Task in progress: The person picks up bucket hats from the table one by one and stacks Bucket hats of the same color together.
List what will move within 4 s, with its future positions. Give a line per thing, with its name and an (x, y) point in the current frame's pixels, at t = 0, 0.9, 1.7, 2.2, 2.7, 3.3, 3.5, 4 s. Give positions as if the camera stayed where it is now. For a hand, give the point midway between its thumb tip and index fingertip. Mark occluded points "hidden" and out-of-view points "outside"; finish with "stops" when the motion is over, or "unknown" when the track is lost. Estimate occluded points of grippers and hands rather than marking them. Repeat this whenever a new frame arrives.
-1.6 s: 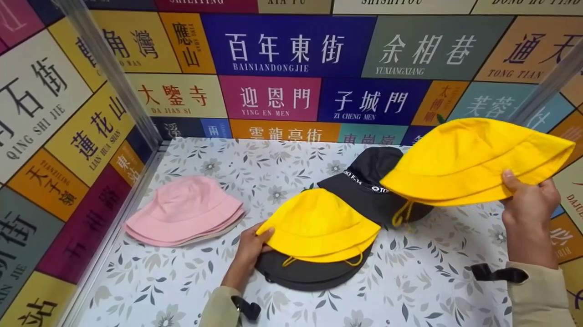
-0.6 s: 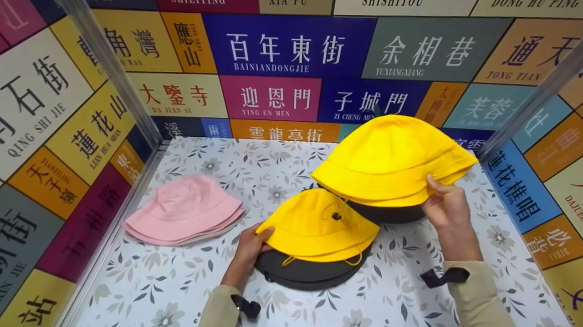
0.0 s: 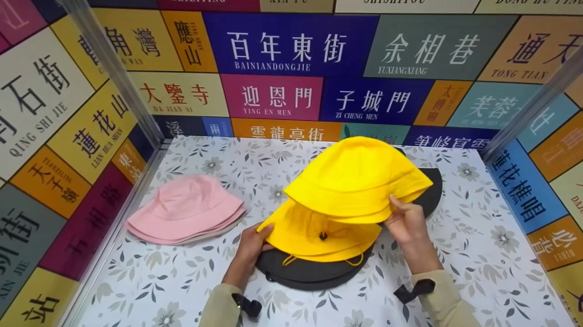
yellow bucket hat: (358, 180) (324, 212) (318, 217) (316, 217) (315, 220) stops
stack of yellow bucket hats: (317, 234) (317, 234) (317, 234) (317, 234) (312, 259) (316, 261) (316, 261) (316, 267)
right hand: (396, 188) (361, 219) (374, 219) (377, 216) (372, 215) (364, 219) (362, 222) (359, 225)

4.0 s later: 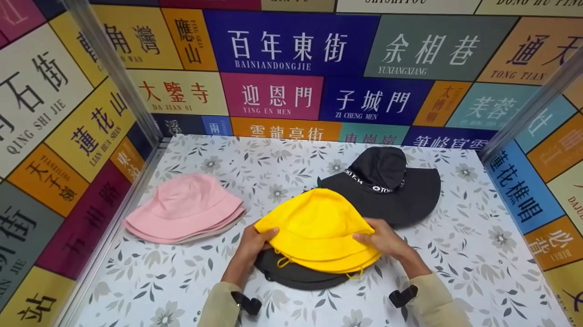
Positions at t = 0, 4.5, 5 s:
yellow bucket hat: (317, 223) hidden (495, 236)
stack of yellow bucket hats: (322, 266) hidden (464, 259)
stack of black lettered bucket hats: (302, 279) (316, 242) (317, 241)
left hand: (282, 222) (284, 241) (286, 235)

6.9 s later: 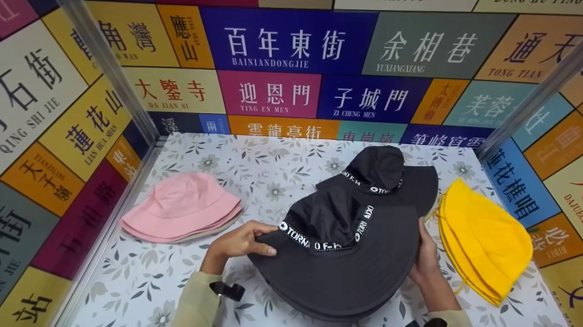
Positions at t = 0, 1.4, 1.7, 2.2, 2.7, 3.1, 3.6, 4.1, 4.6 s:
stack of black lettered bucket hats: (335, 250) (326, 240) (322, 241) (320, 240) (316, 239) stops
left hand: (287, 242) (269, 231) (267, 230) (264, 228) stops
right hand: (416, 212) (399, 219) (392, 221) (399, 220) (419, 202) (426, 184) (426, 178) (432, 192) (423, 200)

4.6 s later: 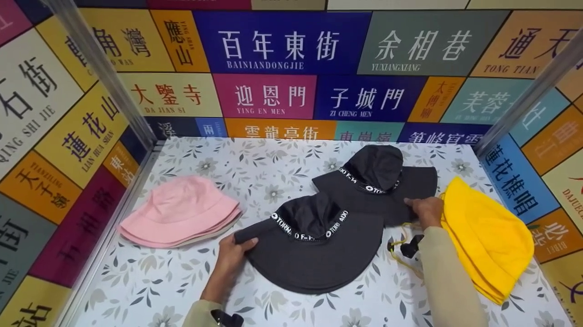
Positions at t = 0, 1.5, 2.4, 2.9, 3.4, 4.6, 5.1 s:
black lettered bucket hat: (376, 183) (396, 170) hidden hidden (357, 173) (316, 222) (314, 228)
right hand: (422, 198) (436, 182) unknown

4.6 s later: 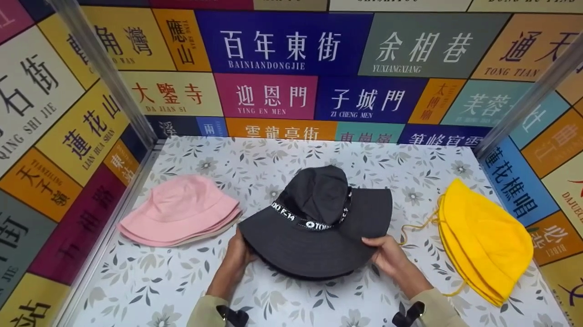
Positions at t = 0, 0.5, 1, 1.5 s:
right hand: (367, 229) (362, 234) (365, 236) (385, 215)

